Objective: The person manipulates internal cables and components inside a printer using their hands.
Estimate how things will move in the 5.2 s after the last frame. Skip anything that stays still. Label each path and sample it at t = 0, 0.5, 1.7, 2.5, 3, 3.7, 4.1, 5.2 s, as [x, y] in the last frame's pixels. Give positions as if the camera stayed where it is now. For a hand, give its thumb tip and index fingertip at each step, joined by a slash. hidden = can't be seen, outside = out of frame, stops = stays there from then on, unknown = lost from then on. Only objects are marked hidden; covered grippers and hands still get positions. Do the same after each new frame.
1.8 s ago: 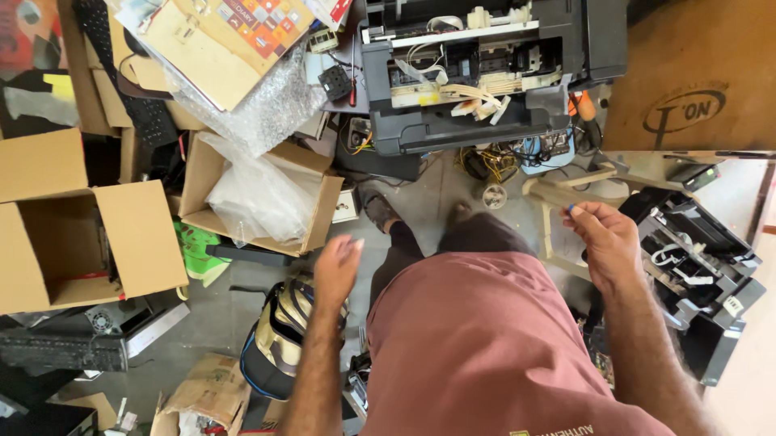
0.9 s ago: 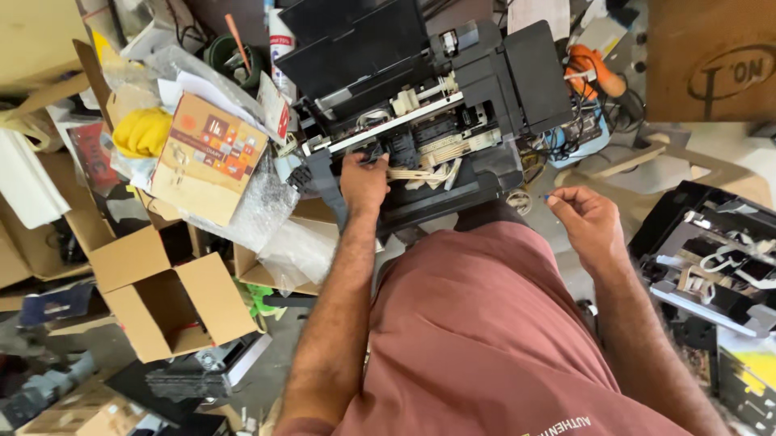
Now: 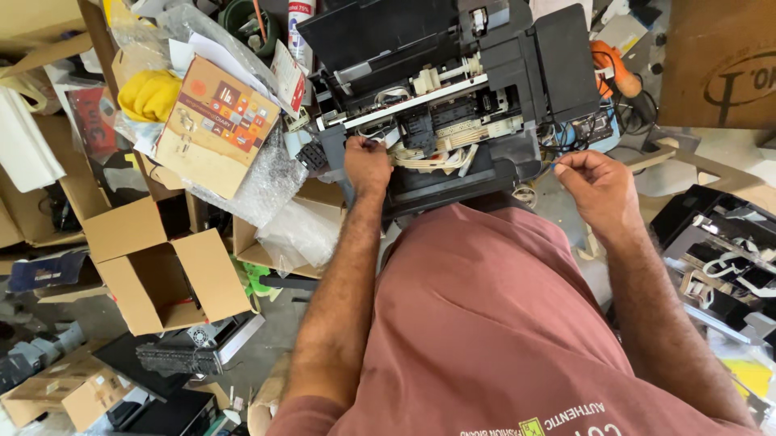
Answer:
small blue plastic tab: [555, 163] [567, 181] [532, 169] [438, 133] [445, 126] hidden hidden hidden
white flat ribbon cable: [387, 137] [398, 130] [385, 132] [389, 136] [386, 132] [388, 135] [401, 129] [404, 126]
left hand: [384, 141]/[374, 145] [388, 134]/[377, 135] [378, 134]/[366, 133] [375, 138]/[371, 138] [375, 140]/[372, 136] [381, 136]/[370, 138] [388, 134]/[380, 135] [394, 130]/[392, 126]
right hand: [559, 169]/[557, 168] [571, 186]/[570, 186] [535, 172]/[535, 170] [441, 132]/[443, 134] [448, 128]/[450, 129] [456, 123]/[456, 123] [446, 127]/[447, 128] [414, 135]/[416, 127]

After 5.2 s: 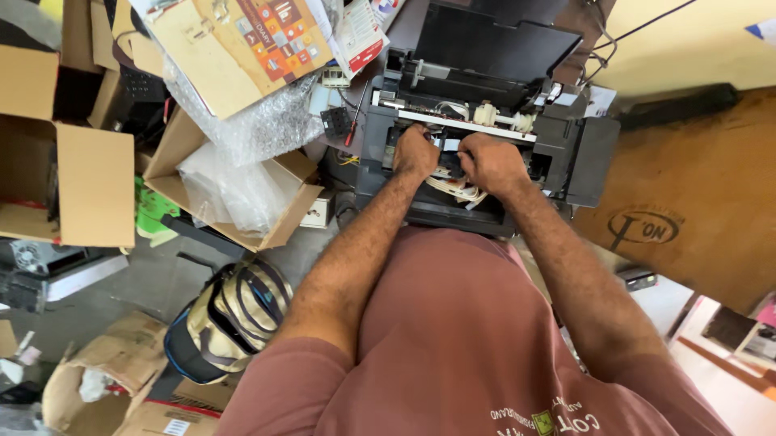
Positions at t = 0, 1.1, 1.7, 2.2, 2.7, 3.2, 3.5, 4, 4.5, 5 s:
white flat ribbon cable: [449, 144] [441, 128] [448, 133] [449, 140] [455, 149] [476, 165] [473, 176] [462, 173] stops
left hand: [430, 141]/[427, 136] [433, 141]/[430, 131] [435, 135]/[433, 132] [427, 144]/[425, 133] [434, 158]/[428, 146] [471, 163]/[486, 137] [473, 175]/[475, 168] [460, 176]/[459, 175] stops
right hand: [460, 158]/[463, 151] [459, 143]/[462, 142] [453, 144]/[456, 145] [457, 143]/[464, 141] [474, 153]/[481, 150] [486, 168]/[489, 165] [487, 176]/[485, 176] [483, 178]/[484, 179] [473, 172]/[474, 174] [472, 172]/[472, 173]

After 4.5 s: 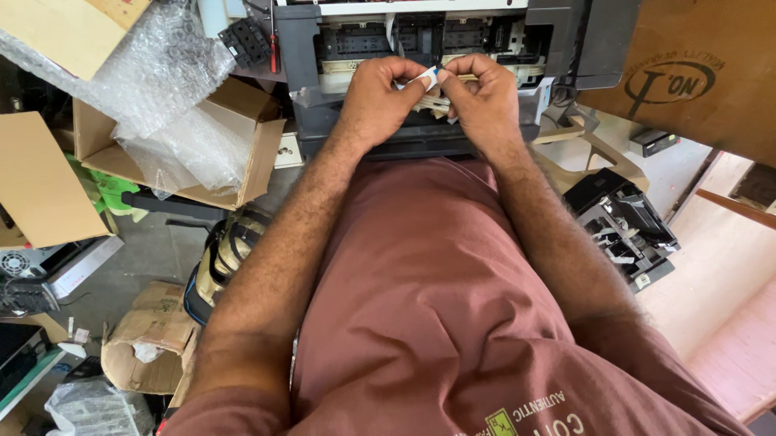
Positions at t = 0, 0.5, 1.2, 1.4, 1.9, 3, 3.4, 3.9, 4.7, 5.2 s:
white flat ribbon cable: [426, 79] [426, 81] [425, 86] [427, 87] [427, 94] stops
right hand: [442, 76]/[444, 78] [440, 76]/[441, 78] [438, 79]/[438, 80] [438, 79]/[439, 81] [437, 82]/[435, 85] [435, 87]/[433, 90] [436, 89]/[434, 90] [435, 90]/[432, 85] [432, 87]/[428, 85] [440, 87]/[435, 84]

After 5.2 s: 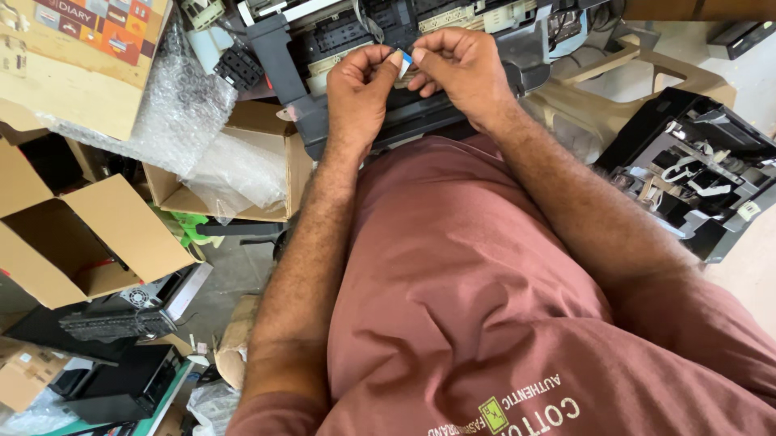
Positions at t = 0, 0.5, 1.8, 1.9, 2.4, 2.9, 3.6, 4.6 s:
small blue plastic tab: [407, 57] hidden [408, 45] [408, 41] [407, 40] [408, 41] [407, 45] hidden
white flat ribbon cable: [404, 68] [406, 72] [403, 53] [402, 50] [405, 54] [407, 55] [407, 60] [413, 67]
left hand: [397, 56]/[400, 56] [401, 60]/[400, 61] [402, 56]/[390, 28] [405, 53]/[400, 35] [403, 49]/[403, 46] [405, 49]/[405, 48] [404, 51]/[405, 51] [412, 61]/[408, 57]
right hand: [418, 56]/[414, 54] [411, 60]/[409, 61] [420, 50]/[419, 50] [420, 49]/[418, 48] [419, 45]/[423, 40] [419, 47]/[422, 45] [418, 49]/[423, 51] [415, 55]/[426, 7]

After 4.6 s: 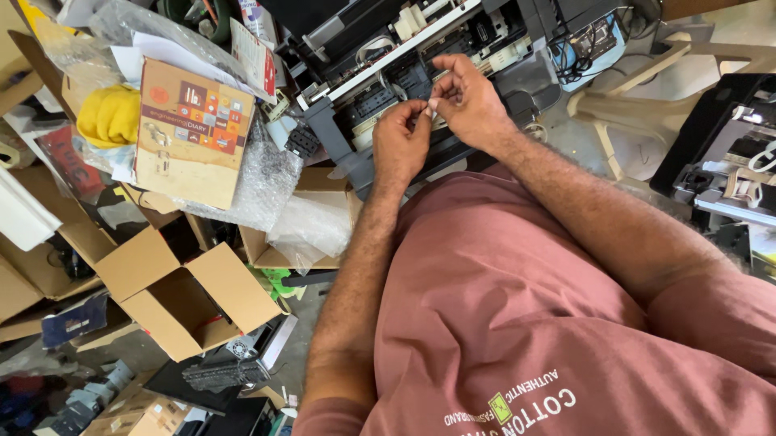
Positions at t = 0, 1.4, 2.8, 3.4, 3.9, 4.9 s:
small blue plastic tab: hidden [429, 103] [426, 99] [436, 75] [431, 90] [419, 89]
white flat ribbon cable: [432, 114] [428, 112] [425, 108] [415, 90] [411, 107] [420, 99]
left hand: [429, 109]/[426, 107] [425, 109]/[423, 106] [422, 107]/[423, 106] [400, 131]/[390, 115] [405, 113]/[381, 103] [418, 97]/[422, 96]
right hand: [433, 104]/[435, 66] [437, 103]/[443, 71] [434, 103]/[444, 69] [439, 74]/[452, 45] [433, 92]/[442, 58] [425, 93]/[428, 66]

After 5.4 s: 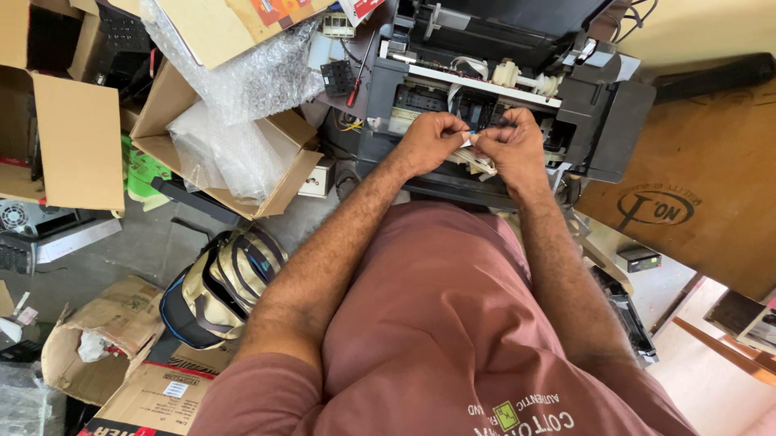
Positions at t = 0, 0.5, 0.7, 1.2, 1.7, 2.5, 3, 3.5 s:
white flat ribbon cable: [466, 140] [464, 139] [464, 138] [461, 131] [458, 125] [454, 132] stops
right hand: [477, 136]/[499, 120] [497, 130]/[517, 111] [518, 117]/[539, 103] [411, 96]/[416, 75] [462, 135]/[469, 120] [463, 132]/[472, 111] [471, 135]/[487, 108] [467, 134]/[486, 106]

